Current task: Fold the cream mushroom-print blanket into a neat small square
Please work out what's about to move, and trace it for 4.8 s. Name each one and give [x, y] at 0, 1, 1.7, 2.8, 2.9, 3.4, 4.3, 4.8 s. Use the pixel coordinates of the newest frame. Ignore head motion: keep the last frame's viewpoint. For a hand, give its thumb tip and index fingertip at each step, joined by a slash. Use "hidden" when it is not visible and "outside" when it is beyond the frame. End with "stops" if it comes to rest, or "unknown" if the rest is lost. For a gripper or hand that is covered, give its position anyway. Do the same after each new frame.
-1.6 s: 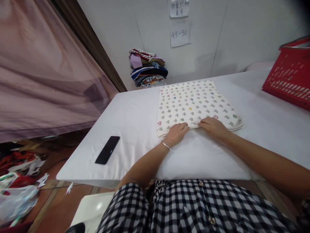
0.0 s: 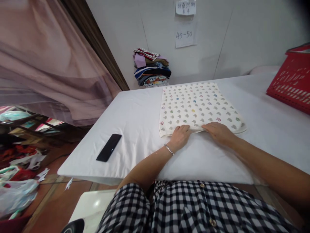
left hand: [188, 134]/[190, 134] [175, 136]/[177, 138] [174, 136]/[178, 134] [158, 134]/[157, 137] [157, 135]/[157, 137] [159, 137]/[158, 138] [171, 139]/[171, 139] [168, 135]/[169, 136]
right hand: [208, 130]/[201, 129] [207, 133]/[199, 133] [191, 135]/[186, 134] [190, 136]/[185, 134] stops

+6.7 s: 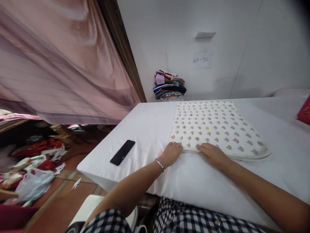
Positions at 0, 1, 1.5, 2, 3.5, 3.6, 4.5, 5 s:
left hand: [176, 149]/[179, 149] [181, 155]/[185, 149] [196, 149]/[199, 144] [196, 150]/[199, 145] [196, 150]/[200, 146] [197, 150]/[200, 146] [196, 150]/[199, 149] [194, 151]/[198, 152]
right hand: [203, 151]/[196, 150] [201, 153]/[196, 152] [200, 151]/[198, 149] [268, 163]/[260, 153] [263, 152]/[276, 157] [262, 152]/[276, 157] [263, 151]/[271, 153] [266, 155]/[273, 156]

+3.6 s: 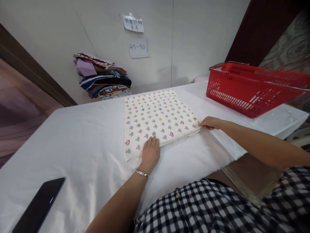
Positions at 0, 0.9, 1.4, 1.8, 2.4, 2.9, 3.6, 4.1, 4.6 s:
left hand: [157, 146]/[159, 140] [156, 147]/[159, 144] [155, 148]/[159, 148] [156, 151]/[160, 151] [159, 155]/[161, 150] [144, 142]/[137, 135] [130, 142]/[122, 141] [114, 145]/[108, 139] [107, 150]/[98, 146]
right hand: [198, 126]/[204, 127] [198, 125]/[202, 125] [200, 128]/[203, 127] [200, 126]/[198, 121] [184, 133]/[179, 129] [182, 134]/[177, 128] unknown

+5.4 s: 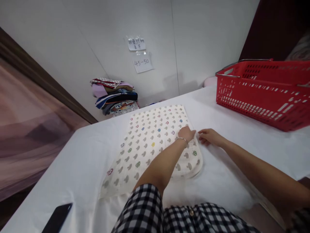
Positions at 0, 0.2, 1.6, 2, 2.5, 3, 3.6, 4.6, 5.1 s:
left hand: [195, 131]/[191, 132] [192, 132]/[189, 132] [190, 132]/[188, 132] [189, 132]/[187, 131] [190, 132]/[188, 131] [188, 132]/[187, 131] [187, 131]/[186, 131] unknown
right hand: [198, 136]/[197, 134] [193, 132]/[193, 132] [193, 128]/[192, 130] [191, 132]/[191, 132] [192, 131]/[191, 131] [188, 133]/[193, 137] [187, 131]/[191, 131] [191, 130]/[193, 126] [191, 130]/[192, 127]

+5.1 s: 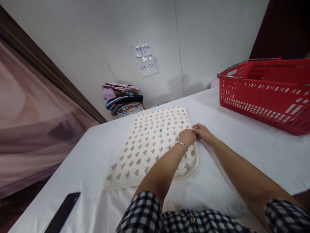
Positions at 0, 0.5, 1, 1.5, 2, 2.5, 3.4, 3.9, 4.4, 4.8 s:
cream mushroom-print blanket: [157, 139] [157, 139] [158, 139] [158, 139] [158, 139] [158, 140] [166, 140] [163, 139] [158, 140] [157, 140]

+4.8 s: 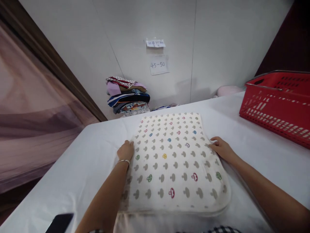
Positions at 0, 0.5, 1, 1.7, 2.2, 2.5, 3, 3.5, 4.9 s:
cream mushroom-print blanket: [170, 149] [171, 149] [170, 149] [170, 150] [170, 151] [171, 149] [171, 152] [171, 156] [169, 151]
left hand: [132, 142]/[129, 145] [130, 145]/[127, 148] [130, 146]/[126, 147] [131, 146]/[126, 148] [131, 146]/[127, 148] [130, 148]/[126, 151] [123, 171]/[119, 169] [113, 186]/[110, 179] [109, 191]/[107, 187]
right hand: [209, 146]/[211, 142] [203, 134]/[206, 128] unknown

